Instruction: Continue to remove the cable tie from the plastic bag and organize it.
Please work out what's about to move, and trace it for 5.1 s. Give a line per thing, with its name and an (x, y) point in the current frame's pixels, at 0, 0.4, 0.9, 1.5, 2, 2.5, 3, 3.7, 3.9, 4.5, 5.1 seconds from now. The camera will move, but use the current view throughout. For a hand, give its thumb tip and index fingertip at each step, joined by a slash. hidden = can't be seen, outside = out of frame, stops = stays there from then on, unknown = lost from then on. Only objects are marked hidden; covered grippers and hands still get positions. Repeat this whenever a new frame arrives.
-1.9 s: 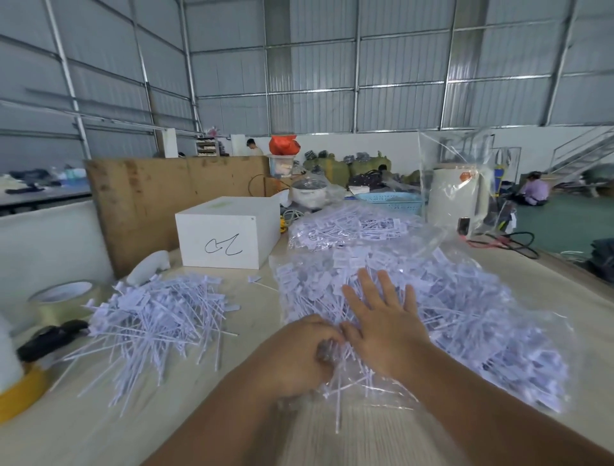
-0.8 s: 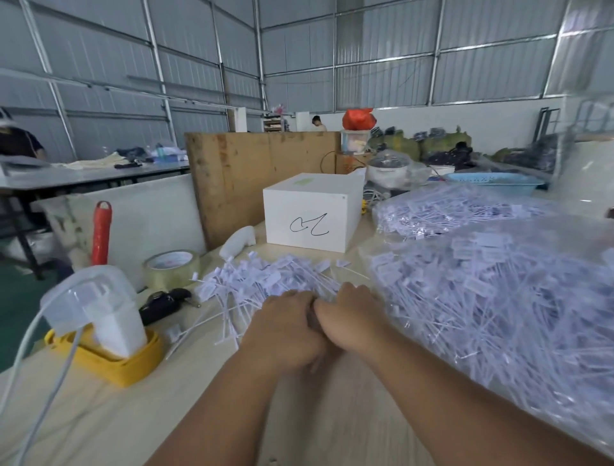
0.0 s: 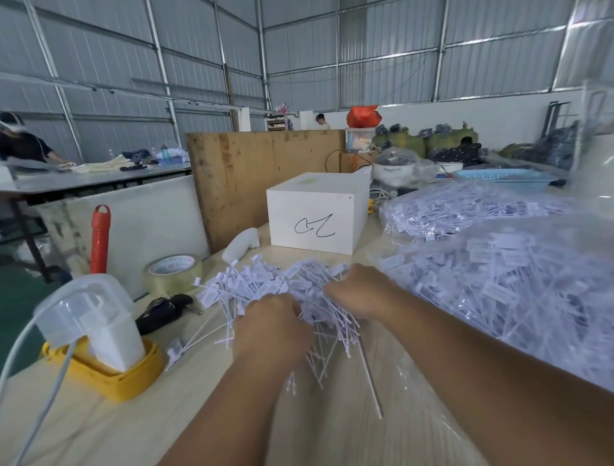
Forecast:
bunch of white cable ties: (307, 303) (305, 302) (309, 302) (308, 303) (311, 307) (311, 307) (313, 315) (322, 320) (322, 316) (318, 314) (324, 328)
left hand: (295, 323)/(302, 317) (296, 321)/(305, 313) (294, 305)/(298, 308) (313, 307)/(307, 316) (303, 321)/(309, 312) (285, 318)/(289, 282) (298, 327)/(299, 325) (307, 313)/(304, 293) (311, 312)/(308, 305) (300, 310)/(300, 303) (311, 324)/(301, 309)
right hand: (327, 288)/(345, 286) (320, 304)/(331, 305) (330, 279)/(357, 278) (323, 280)/(355, 275) (355, 295)/(356, 302) (356, 297)/(355, 306) (364, 345)/(374, 356) (373, 327)/(385, 341) (363, 318)/(370, 327) (297, 302)/(320, 301) (326, 310)/(342, 315)

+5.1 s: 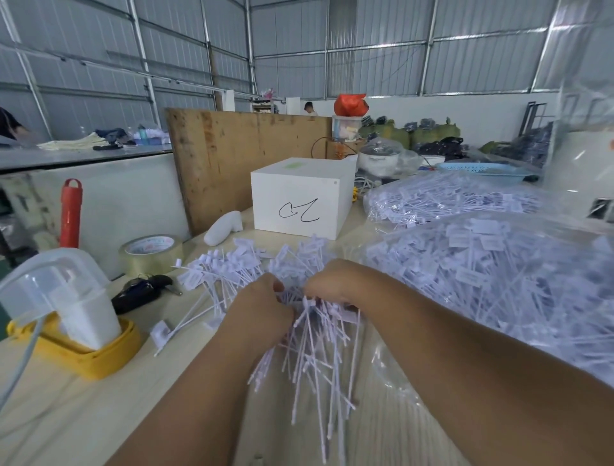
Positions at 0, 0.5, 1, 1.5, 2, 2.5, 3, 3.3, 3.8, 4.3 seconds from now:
bunch of white cable ties: (307, 306) (323, 300) (342, 293) (363, 275) (423, 252) (467, 232) (493, 254) (481, 254) (469, 251) (455, 256)
left hand: (294, 303)/(284, 289) (300, 306)/(312, 292) (345, 323)/(331, 266) (354, 310)/(337, 264) (339, 272)/(348, 285) (495, 351)/(470, 291) (468, 320)/(478, 315) (469, 322)/(466, 303) (452, 331)/(481, 301) (444, 326)/(437, 303)
right hand: (309, 290)/(325, 295) (312, 294)/(328, 290) (330, 285)/(361, 260) (347, 275)/(381, 253) (409, 258)/(445, 229) (447, 250)/(487, 215) (457, 273)/(492, 243) (443, 270)/(469, 245) (456, 260)/(473, 238) (427, 282)/(426, 261)

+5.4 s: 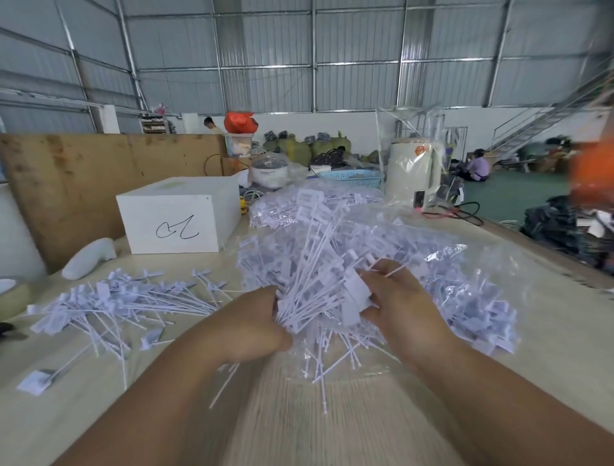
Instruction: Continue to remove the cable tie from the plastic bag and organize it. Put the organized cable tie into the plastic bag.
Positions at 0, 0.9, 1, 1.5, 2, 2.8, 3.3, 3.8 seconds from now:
bunch of white cable ties: (312, 283) (315, 273) (319, 274) (338, 288) (336, 289) (329, 287) (321, 286) (312, 262)
left hand: (291, 338)/(295, 317) (285, 327)/(286, 325) (287, 330)/(291, 329) (338, 380)/(346, 326) (326, 356)/(326, 325) (311, 336)/(303, 320) (312, 332)/(296, 311) (296, 313)/(298, 297)
right hand: (358, 278)/(359, 276) (373, 251)/(395, 244) (368, 248)/(399, 221) (377, 252)/(391, 233) (366, 257)/(381, 234) (411, 218)/(391, 187) (391, 231)/(364, 221) (340, 310)/(334, 292)

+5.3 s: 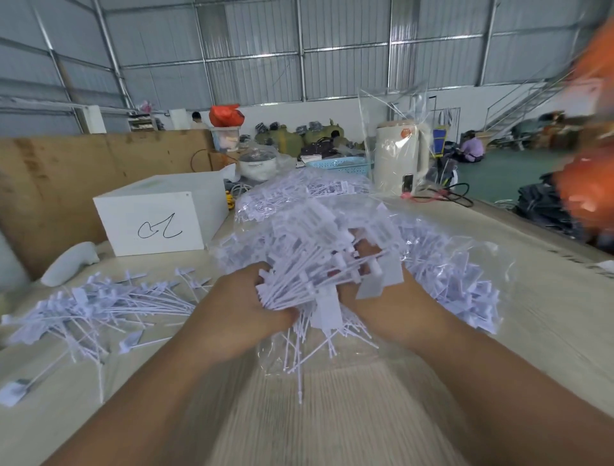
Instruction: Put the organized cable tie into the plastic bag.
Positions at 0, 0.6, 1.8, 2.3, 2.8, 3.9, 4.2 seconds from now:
bunch of white cable ties: (312, 264) (306, 286) (338, 262) (365, 265) (402, 268) (303, 316) (310, 290)
left hand: (297, 316)/(289, 297) (305, 334)/(287, 304) unknown
right hand: (329, 282)/(320, 276) (342, 229)/(315, 217) (281, 281)/(290, 276) (322, 264)/(306, 278) (362, 255)/(370, 258) (333, 343)/(329, 328) (359, 296)/(338, 269)

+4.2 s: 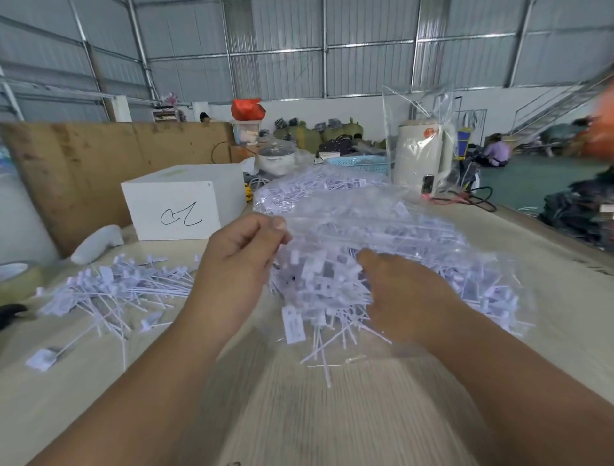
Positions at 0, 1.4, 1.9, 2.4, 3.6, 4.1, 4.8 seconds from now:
clear plastic bag of cable ties: (393, 264) (356, 252) (366, 265) (364, 266) (359, 259) (357, 260) (364, 265)
left hand: (283, 223)/(291, 245) (340, 286)/(322, 290) (275, 282)/(285, 276) (268, 294)/(270, 290) (270, 296)/(278, 297) (285, 304)/(274, 307) (270, 272)/(248, 288)

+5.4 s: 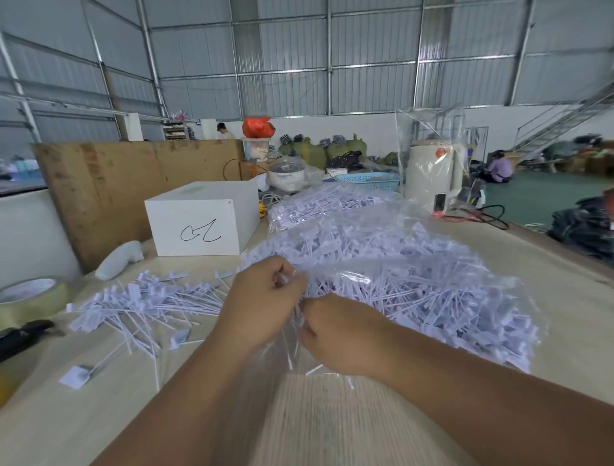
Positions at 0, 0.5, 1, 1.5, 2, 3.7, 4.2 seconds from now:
clear plastic bag of cable ties: (389, 288) (377, 279) (386, 287) (391, 287) (381, 286) (393, 291) (387, 293)
left hand: (303, 273)/(295, 287) (332, 265)/(320, 293) (306, 260)/(299, 290) (310, 263)/(302, 292) (333, 267)/(338, 291) (346, 366)/(338, 356) unknown

